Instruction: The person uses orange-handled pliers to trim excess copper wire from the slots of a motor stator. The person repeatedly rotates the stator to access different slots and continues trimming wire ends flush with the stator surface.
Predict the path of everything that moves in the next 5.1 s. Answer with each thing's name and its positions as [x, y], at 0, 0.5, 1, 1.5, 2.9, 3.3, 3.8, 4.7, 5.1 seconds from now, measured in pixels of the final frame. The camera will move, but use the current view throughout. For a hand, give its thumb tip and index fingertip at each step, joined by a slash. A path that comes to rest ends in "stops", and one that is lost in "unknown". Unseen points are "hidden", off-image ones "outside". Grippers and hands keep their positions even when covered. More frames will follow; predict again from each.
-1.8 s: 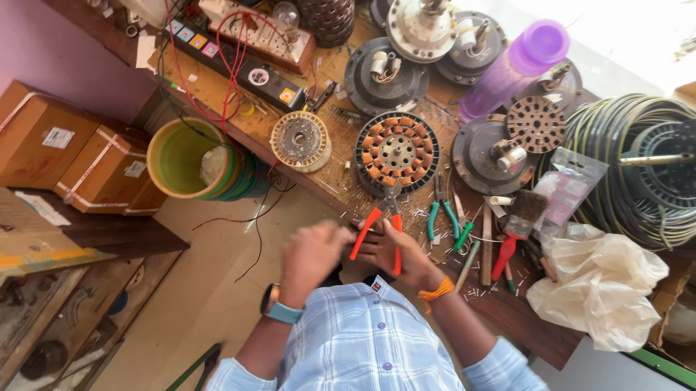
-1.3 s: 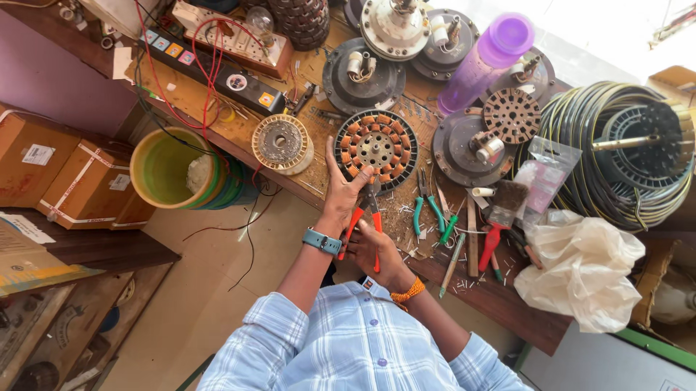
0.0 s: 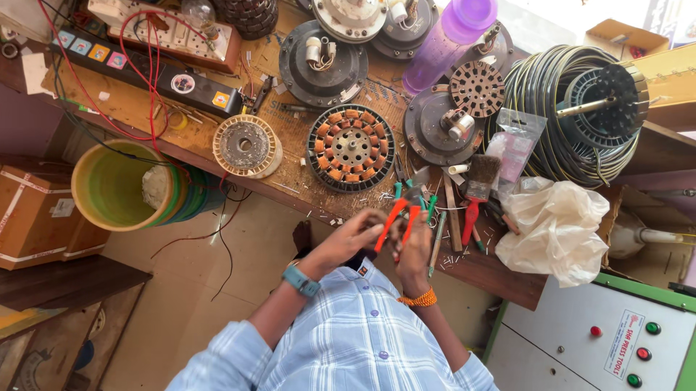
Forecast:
orange-handled pliers: [407, 209] [407, 210] [380, 217] [362, 214] [349, 204] [353, 200] [355, 203] stops
left hand: [383, 223]/[392, 218] [389, 219]/[394, 220] [342, 217]/[353, 229] [305, 169]/[299, 147] [347, 181]/[326, 114] [349, 176]/[326, 109] [319, 202]/[303, 182] [326, 224]/[327, 219] [327, 118]/[311, 95]
right hand: [426, 210]/[397, 206] [414, 214]/[399, 216] [399, 229]/[390, 223] [382, 228]/[374, 213] [358, 204]/[354, 208] [375, 209]/[362, 213] [375, 221]/[363, 207] [373, 236]/[367, 196] [361, 222]/[357, 192]

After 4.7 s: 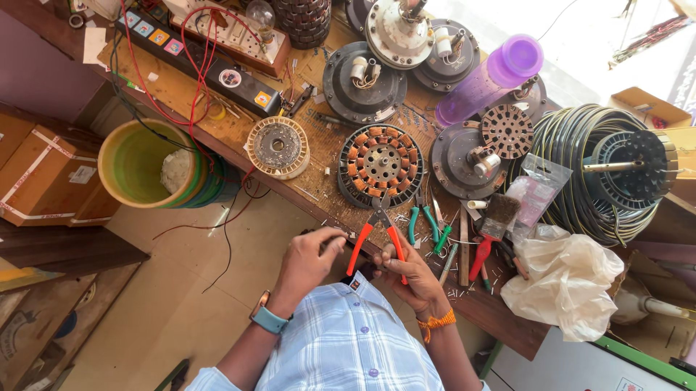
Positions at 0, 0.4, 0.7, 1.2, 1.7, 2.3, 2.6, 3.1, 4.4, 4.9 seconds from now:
orange-handled pliers: [378, 226] [375, 223] [374, 228] [373, 228] [366, 229] [373, 230] [369, 229] [373, 228] [484, 261] [442, 253]
left hand: [343, 237]/[344, 233] [364, 137]/[352, 112] [370, 124]/[371, 104] [367, 129]/[374, 118] [327, 198]/[319, 188] [346, 263]/[339, 270] [357, 201]/[326, 164] [380, 179]/[335, 133] [377, 206]/[421, 147] [368, 202]/[416, 144]
right hand: [387, 257]/[385, 217] [376, 241]/[376, 211] [383, 238]/[385, 216] [381, 245]/[383, 219] [380, 244]/[375, 231] [384, 231]/[347, 246] [369, 237]/[348, 244] [357, 233]/[361, 241] [469, 252]/[462, 253] [444, 253]/[419, 254]

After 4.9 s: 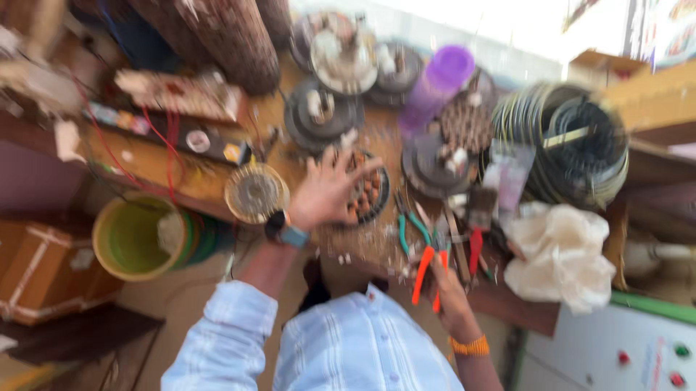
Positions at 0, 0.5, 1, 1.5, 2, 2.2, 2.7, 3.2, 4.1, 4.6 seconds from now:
orange-handled pliers: [435, 255] [422, 260] [426, 255] [400, 235] [370, 242] [363, 251] [348, 251] [342, 252] [346, 248] [347, 245]
left hand: [352, 225]/[381, 162] [343, 226]/[382, 167] [351, 222]/[386, 166] [376, 251]/[390, 260] [334, 251]/[341, 270] [331, 244]/[332, 244] [333, 184]/[312, 150] [336, 202]/[319, 159] [344, 223]/[320, 165] [342, 217]/[320, 159]
right hand: [437, 255]/[414, 261] [434, 265]/[419, 270] [437, 259]/[422, 269] [407, 235]/[394, 248] [393, 252]/[377, 252] [384, 257]/[368, 258] [365, 259]/[350, 258] [354, 255]/[347, 253] [362, 251]/[358, 253] [365, 253]/[352, 255]

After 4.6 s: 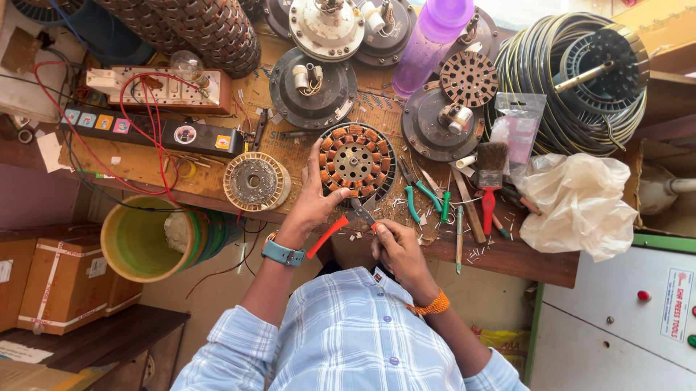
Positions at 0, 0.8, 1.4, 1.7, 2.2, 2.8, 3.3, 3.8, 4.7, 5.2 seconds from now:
orange-handled pliers: [359, 220] [358, 218] [366, 224] [364, 223] [367, 223] [501, 225] [503, 230] [422, 199] [373, 227] [368, 230]
left hand: [349, 193]/[317, 135] [329, 210]/[302, 189] [360, 272]/[352, 273] [320, 215]/[300, 195] [362, 181]/[308, 127] [377, 196]/[380, 116] [364, 201]/[384, 127] [410, 229]/[420, 231] [320, 176]/[314, 171] [352, 199]/[343, 132]
right hand: [378, 226]/[365, 230] [378, 226]/[365, 221] [370, 234]/[346, 246] [367, 228]/[346, 245] [351, 229]/[356, 242] [481, 224]/[476, 228] [481, 233]/[475, 236] [443, 210]/[432, 195] [395, 238]/[386, 224] [390, 240]/[379, 225]

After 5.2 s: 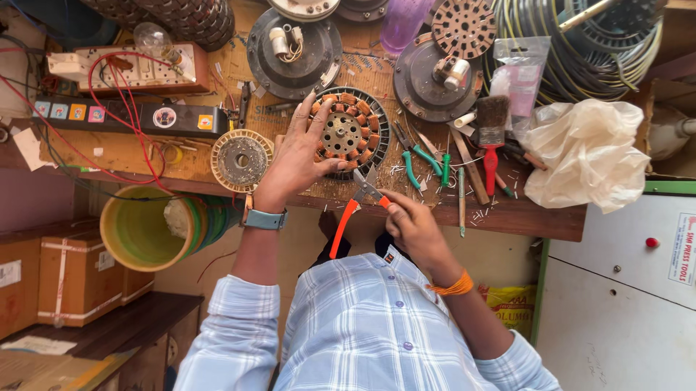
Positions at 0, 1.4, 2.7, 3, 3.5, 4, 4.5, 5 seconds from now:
orange-handled pliers: [367, 199] [368, 187] [362, 188] [354, 192] [361, 196] [371, 193] [379, 190] [420, 186]
left hand: [347, 168]/[330, 96] [345, 165]/[342, 93] [345, 173]/[333, 96] [340, 174]/[328, 96] [340, 177]/[327, 98] [347, 173]/[335, 95] [353, 171]/[340, 92] [353, 163]/[342, 86]
right hand: [389, 208]/[378, 193] [390, 188]/[378, 181] [384, 200]/[368, 183] [362, 220]/[331, 200] [372, 205]/[342, 204] [375, 206]/[350, 192] [381, 190]/[362, 210] [399, 182]/[408, 187]

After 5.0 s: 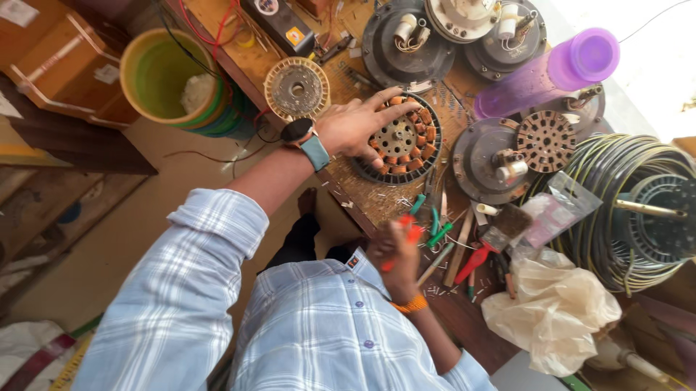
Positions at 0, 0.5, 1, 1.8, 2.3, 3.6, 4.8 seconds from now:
orange-handled pliers: [407, 231] [478, 287] [461, 258] [405, 218] [374, 209] [370, 200] [374, 197]
left hand: [372, 170]/[416, 105] [372, 183]/[422, 110] [376, 183]/[446, 131] [391, 206]/[385, 237] [352, 157]/[350, 161] [369, 173]/[419, 122] [371, 174]/[425, 120]
right hand: [394, 215]/[397, 225] [473, 266]/[465, 270] [452, 254]/[428, 247] [412, 228]/[424, 212] [385, 228]/[384, 214] [393, 212]/[375, 210] [389, 211]/[390, 201]

